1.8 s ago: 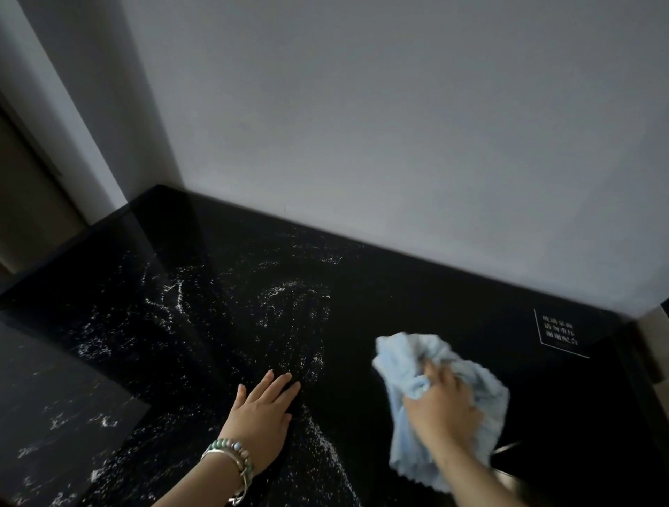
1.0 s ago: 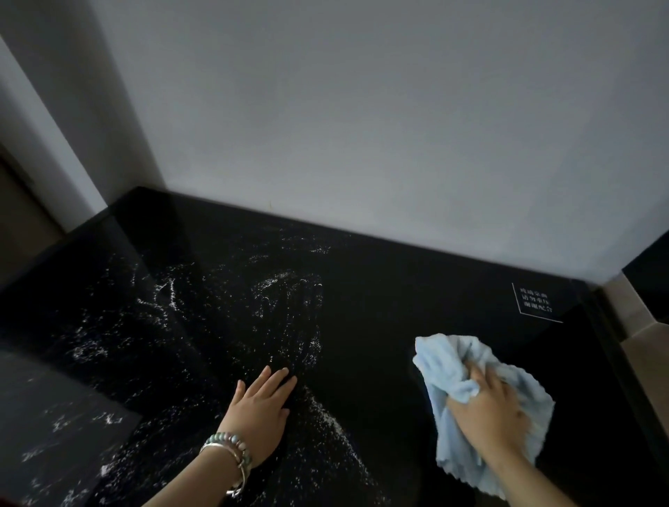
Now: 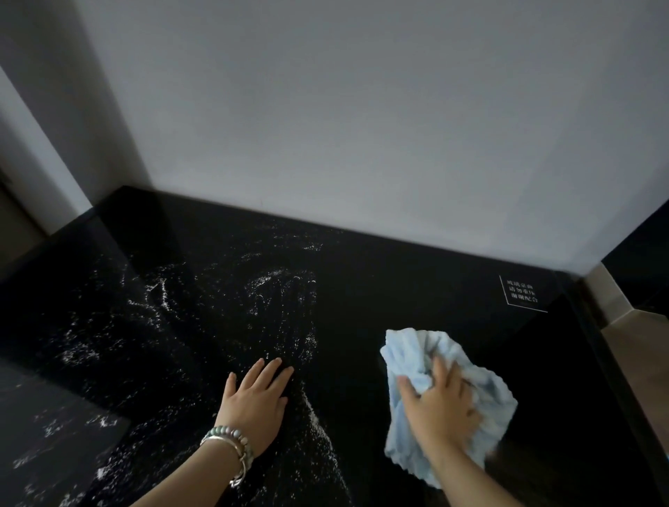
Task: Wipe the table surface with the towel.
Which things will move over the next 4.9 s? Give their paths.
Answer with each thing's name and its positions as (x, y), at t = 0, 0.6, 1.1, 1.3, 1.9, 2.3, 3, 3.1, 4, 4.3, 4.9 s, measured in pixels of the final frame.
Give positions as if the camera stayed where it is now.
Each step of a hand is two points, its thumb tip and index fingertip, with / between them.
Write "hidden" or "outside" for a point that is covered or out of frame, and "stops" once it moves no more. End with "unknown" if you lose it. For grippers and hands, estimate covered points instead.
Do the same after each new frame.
light blue towel: (444, 402) (373, 344) (375, 281) (350, 271) (356, 241) (324, 229) (285, 225) (285, 231) (306, 320) (351, 300) (325, 350)
left hand: (287, 387)/(292, 353) (283, 334)/(283, 306) (281, 278)/(264, 256) (278, 280)/(259, 259) (255, 273)/(216, 252) (244, 283)/(220, 247) (245, 285)/(221, 249) (245, 285)/(221, 248) (236, 334)/(225, 299) (244, 355)/(231, 315) (252, 369)/(239, 326)
right hand: (400, 381)/(430, 355) (345, 349)/(349, 311) (347, 286)/(357, 256) (355, 277)/(342, 259) (342, 236)/(352, 217) (322, 229)/(316, 215) (272, 223)/(267, 213) (274, 228)/(267, 221) (293, 324)/(290, 327) (333, 296)/(332, 294) (309, 347)/(300, 333)

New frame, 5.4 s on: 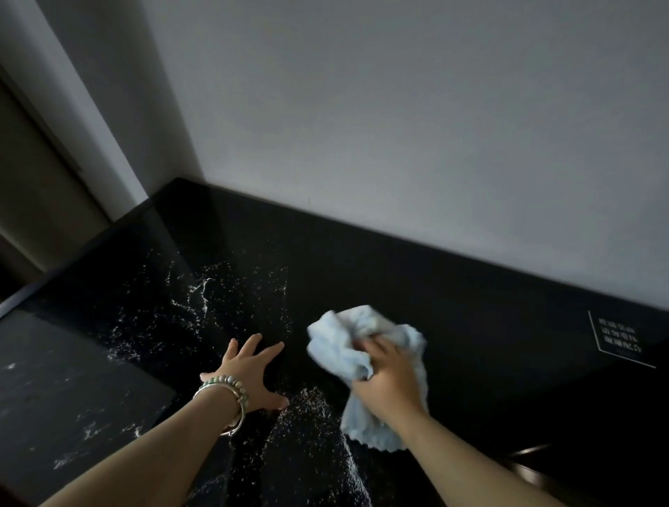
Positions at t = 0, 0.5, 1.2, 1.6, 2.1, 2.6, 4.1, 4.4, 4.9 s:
light blue towel: (372, 369) (403, 298) (374, 381) (437, 397) (445, 425) (485, 477) (358, 490) (124, 428) outside
left hand: (289, 400)/(282, 337) (289, 396)/(281, 326) (290, 392)/(280, 339) (284, 400)/(280, 356) (270, 407)/(279, 369) (263, 437)/(278, 395) (185, 441)/(205, 400) (63, 350)/(103, 356) outside
right hand: (354, 362)/(348, 351) (392, 292)/(378, 285) (345, 392)/(348, 363) (413, 391)/(419, 368) (417, 413)/(424, 393) (446, 468)/(466, 443) (334, 474)/(340, 451) (92, 433)/(126, 369) outside/(4, 319)

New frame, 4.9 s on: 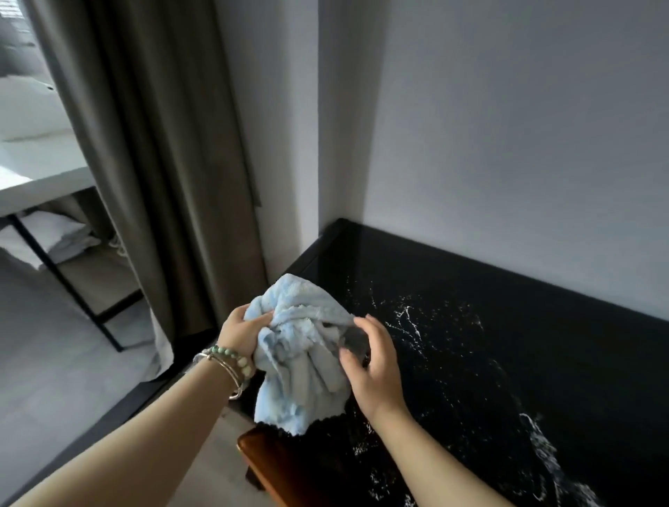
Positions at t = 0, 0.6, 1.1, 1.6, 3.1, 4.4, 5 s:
light blue towel: (300, 350) (254, 372) (245, 338) (277, 313) (318, 268) (340, 244) (381, 248)
left hand: (284, 314)/(274, 309) (275, 362)/(265, 335) (262, 336)/(264, 306) (299, 310)/(299, 285) (339, 263)/(332, 240) (358, 242)/(349, 224) (396, 246)/(401, 222)
right hand: (336, 349)/(347, 320) (357, 365)/(352, 344) (361, 339)/(361, 324) (390, 335)/(396, 325) (420, 294)/(417, 288) (461, 289)/(464, 278) (461, 290)/(463, 279)

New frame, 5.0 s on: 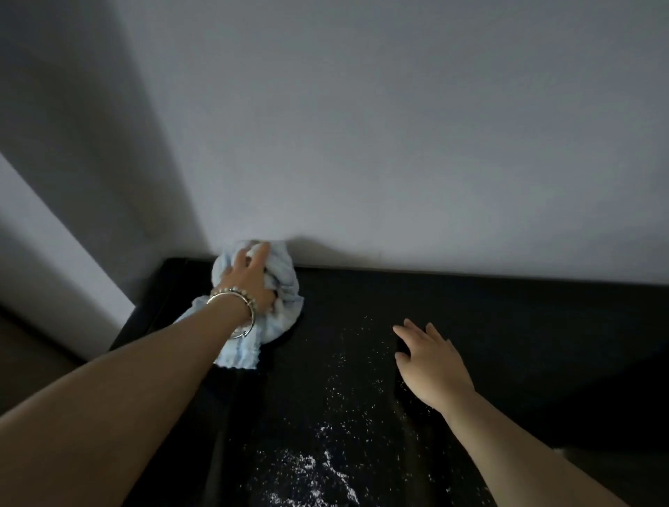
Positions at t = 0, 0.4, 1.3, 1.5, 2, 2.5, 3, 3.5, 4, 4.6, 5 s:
light blue towel: (251, 301) (315, 335) (324, 318) (364, 386) (322, 405) (230, 388) (207, 443) (84, 499) outside outside (218, 470)
left hand: (274, 289)/(271, 244) (333, 325)/(354, 277) (353, 318)/(357, 279) (395, 384)/(415, 350) (349, 409)/(361, 368) (273, 374)/(267, 330) (237, 415)/(241, 382) (145, 472)/(122, 428) outside/(104, 490) outside/(228, 469) (264, 460)/(244, 398)
right hand: (395, 346)/(391, 318) (421, 334)/(428, 298) (441, 345)/(441, 314) (443, 348)/(441, 316) (430, 370)/(432, 337) (424, 371)/(429, 341) (427, 383)/(429, 351) (393, 437)/(389, 404) (386, 482)/(379, 438) outside/(518, 453) outside/(513, 449)

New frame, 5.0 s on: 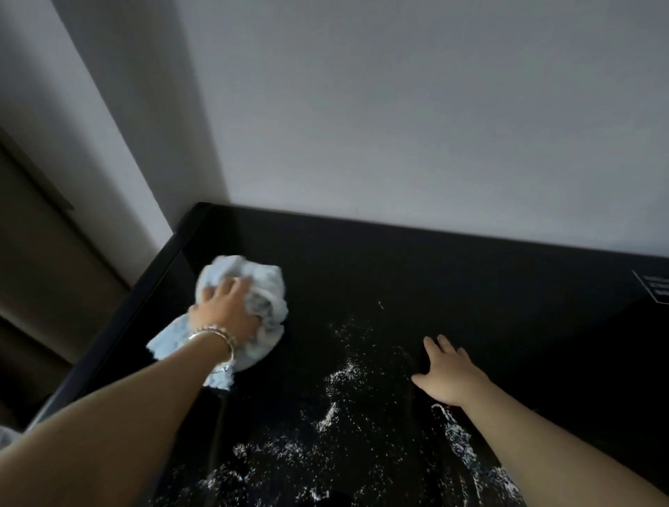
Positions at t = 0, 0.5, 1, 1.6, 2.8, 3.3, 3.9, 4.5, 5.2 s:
light blue towel: (228, 318) (317, 343) (279, 332) (339, 344) (362, 324) (355, 311) (345, 329) (317, 351) (218, 397)
left hand: (257, 315)/(246, 281) (341, 319)/(333, 307) (311, 336)/(314, 295) (365, 338)/(365, 304) (389, 323)/(397, 304) (380, 298)/(377, 285) (371, 325)/(374, 301) (343, 336)/(338, 307) (253, 373)/(239, 341)
right hand: (410, 370)/(425, 332) (410, 370)/(426, 334) (405, 366)/(426, 333) (405, 364)/(426, 333) (451, 365)/(462, 331) (451, 365)/(462, 331) (450, 364)/(462, 330) (450, 364)/(462, 331) (437, 375)/(444, 343)

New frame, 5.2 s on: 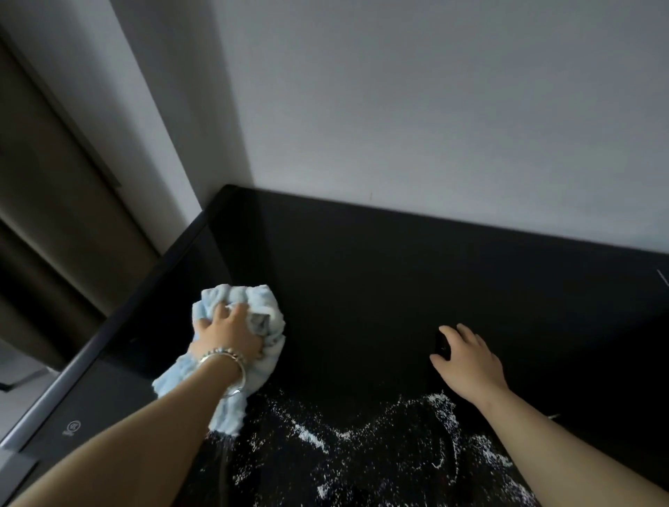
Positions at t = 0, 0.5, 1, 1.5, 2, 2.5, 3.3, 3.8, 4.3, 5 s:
light blue towel: (228, 348) (173, 377) (163, 384) (119, 391) (180, 409) (192, 408) (169, 231) (218, 210) (135, 306) (19, 453)
left hand: (259, 330)/(250, 303) (205, 359)/(196, 326) (192, 368)/(197, 342) (144, 381)/(146, 336) (194, 397)/(198, 350) (207, 397)/(216, 352) (185, 223)/(183, 197) (230, 209)/(238, 198) (159, 313)/(173, 282) (35, 463)/(67, 403)
right hand: (429, 348)/(440, 321) (349, 347)/(351, 319) (327, 357)/(336, 330) (317, 357)/(336, 332) (312, 357)/(336, 334) (310, 358)/(336, 336) (226, 256)/(239, 241) (225, 250)/(245, 228) (209, 288)/(213, 274) (142, 396)/(148, 382)

